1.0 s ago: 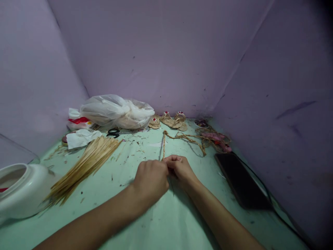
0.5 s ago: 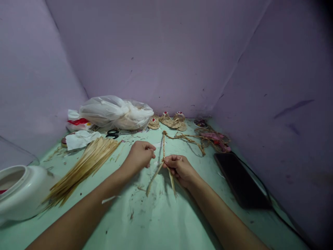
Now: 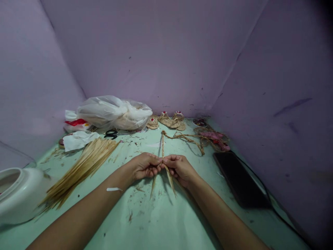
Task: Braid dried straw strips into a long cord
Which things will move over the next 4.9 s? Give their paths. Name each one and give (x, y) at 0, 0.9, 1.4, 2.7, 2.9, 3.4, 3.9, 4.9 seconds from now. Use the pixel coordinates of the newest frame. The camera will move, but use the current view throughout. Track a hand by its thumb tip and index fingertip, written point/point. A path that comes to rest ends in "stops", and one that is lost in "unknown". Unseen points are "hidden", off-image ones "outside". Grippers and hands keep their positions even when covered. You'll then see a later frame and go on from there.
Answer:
right hand: (162, 160)/(162, 163) (163, 163)/(164, 165) (164, 161)/(165, 164) (166, 164)/(162, 167) (168, 165)/(166, 167) (168, 167)/(166, 172) (165, 179)/(163, 177) (165, 165)/(165, 167)

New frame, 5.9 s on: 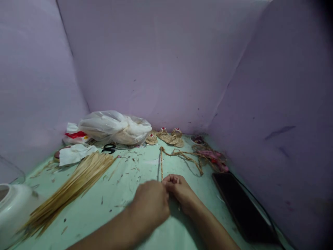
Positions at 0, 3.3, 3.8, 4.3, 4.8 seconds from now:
dried straw strip: hidden hidden (89, 175) (171, 157) (187, 226)
right hand: (163, 184)/(164, 184) (113, 158)/(113, 160) (108, 157)/(110, 157) (183, 134)/(175, 136) (173, 180)/(167, 173)

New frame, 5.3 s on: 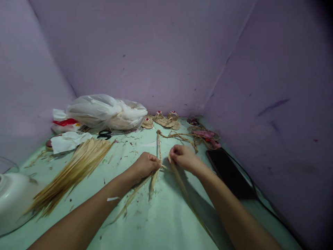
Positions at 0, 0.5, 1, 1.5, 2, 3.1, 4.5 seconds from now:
dried straw strip: (186, 194) (193, 193) (195, 183) (192, 174) (188, 179) (191, 195) (187, 190)
right hand: (171, 156)/(171, 158) (177, 153)/(179, 158) (178, 161)/(175, 158) (170, 166)/(169, 168) (169, 166)/(165, 164) (162, 166)/(163, 167) (162, 165)/(163, 167)

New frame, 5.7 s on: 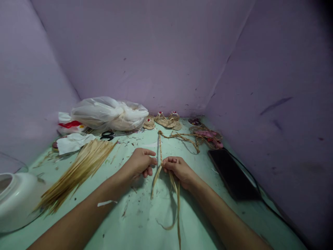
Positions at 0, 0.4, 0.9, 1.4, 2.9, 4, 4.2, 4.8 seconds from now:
dried straw strip: (178, 207) (181, 207) (190, 201) (141, 205) hidden hidden hidden hidden
left hand: (156, 161)/(157, 156) (160, 168)/(158, 169) (158, 168)/(158, 171) (161, 165)/(161, 168) (159, 162)/(159, 156) (161, 171)/(161, 174) stops
right hand: (163, 165)/(164, 169) (161, 167)/(162, 169) (164, 167)/(161, 171) (158, 165)/(165, 164) (164, 170)/(164, 170) (167, 175)/(163, 179) (165, 182)/(161, 180) (162, 169)/(162, 172)

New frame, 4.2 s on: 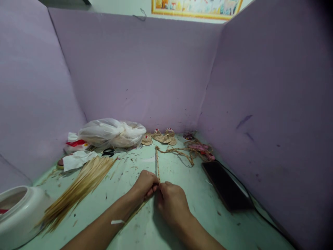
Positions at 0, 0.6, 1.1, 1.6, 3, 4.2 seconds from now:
left hand: (158, 184)/(158, 187) (158, 183)/(156, 185) (153, 186)/(152, 192) (164, 200)/(163, 199) (159, 186)/(157, 186) (160, 189)/(157, 194)
right hand: (162, 194)/(158, 193) (158, 180)/(158, 184) (159, 182)/(160, 186) (159, 181)/(160, 183) (161, 196)/(159, 198) (156, 181)/(159, 183)

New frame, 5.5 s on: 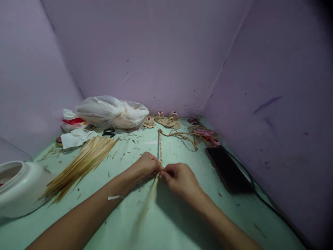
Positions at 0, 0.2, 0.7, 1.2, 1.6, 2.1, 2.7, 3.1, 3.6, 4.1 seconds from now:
dried straw strip: hidden hidden hidden hidden hidden (84, 155) (90, 163) (141, 175) (139, 184) (132, 194)
left hand: (161, 170)/(161, 171) (160, 169)/(160, 170) (151, 166)/(150, 171) unknown
right hand: (165, 172)/(163, 175) (165, 162)/(163, 164) (160, 166)/(163, 169) (158, 167)/(161, 170) (158, 167)/(162, 170) (159, 166)/(162, 170) (159, 166)/(162, 169) (159, 166)/(162, 167) stops

